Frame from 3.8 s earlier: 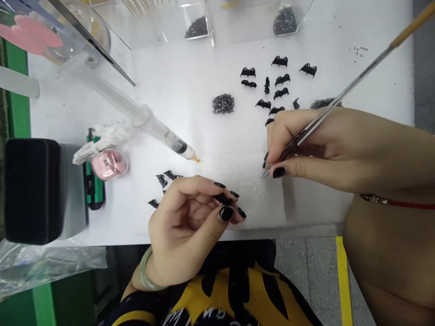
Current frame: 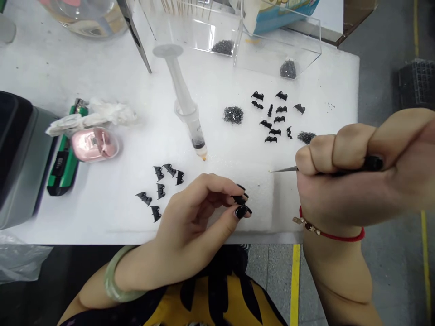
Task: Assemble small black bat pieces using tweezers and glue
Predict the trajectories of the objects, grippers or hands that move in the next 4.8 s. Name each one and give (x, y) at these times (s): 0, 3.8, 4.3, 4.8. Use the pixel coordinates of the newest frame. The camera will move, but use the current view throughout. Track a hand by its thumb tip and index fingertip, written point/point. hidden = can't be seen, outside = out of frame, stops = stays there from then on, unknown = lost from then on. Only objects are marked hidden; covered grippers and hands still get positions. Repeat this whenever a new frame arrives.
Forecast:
metal tweezers with yellow end: (291, 169) hidden (385, 154) (353, 165)

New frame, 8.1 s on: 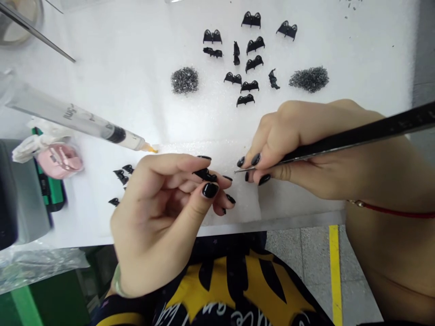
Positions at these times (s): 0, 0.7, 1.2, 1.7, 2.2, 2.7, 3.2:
small black bat piece: (205, 175) (216, 178) (218, 179) (219, 179) (222, 181) stops
left hand: (217, 177)/(208, 164) (215, 187)/(216, 166) (218, 190)/(219, 165) (219, 190)/(219, 167) (217, 189)/(224, 169) stops
right hand: (256, 164)/(262, 177) (238, 153)/(258, 143) (239, 155)/(262, 150) (236, 162)/(261, 146) (237, 160)/(259, 151) (242, 160)/(266, 151) (244, 156)/(269, 153)

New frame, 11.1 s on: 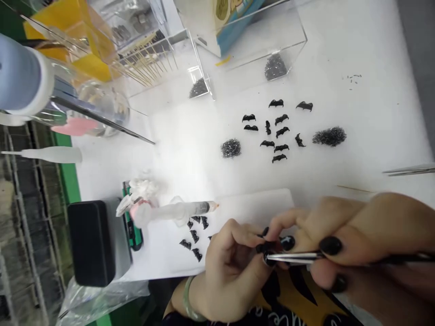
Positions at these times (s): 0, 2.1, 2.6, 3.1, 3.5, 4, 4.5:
metal tweezers with yellow end: (377, 259) hidden hidden hidden (361, 186) (359, 184) (360, 188)
left hand: (267, 254)/(263, 251) (273, 255)/(278, 252) (280, 253)/(277, 261) (280, 254)/(278, 259) (282, 258)/(277, 260) (276, 257)/(275, 255) (279, 251)/(272, 261)

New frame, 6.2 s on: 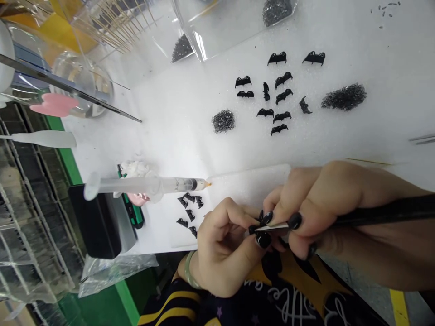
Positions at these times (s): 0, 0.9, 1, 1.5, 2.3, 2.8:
metal tweezers with yellow end: (377, 214) hidden hidden hidden (352, 265) (367, 280)
small black bat piece: (256, 230) (248, 229) (237, 227) (221, 258) (256, 228) (278, 213)
left hand: (266, 238)/(262, 238) (246, 235)/(251, 230) (237, 234)/(243, 231) (221, 268)/(239, 265) (262, 227)/(257, 231) (275, 220)/(281, 214)

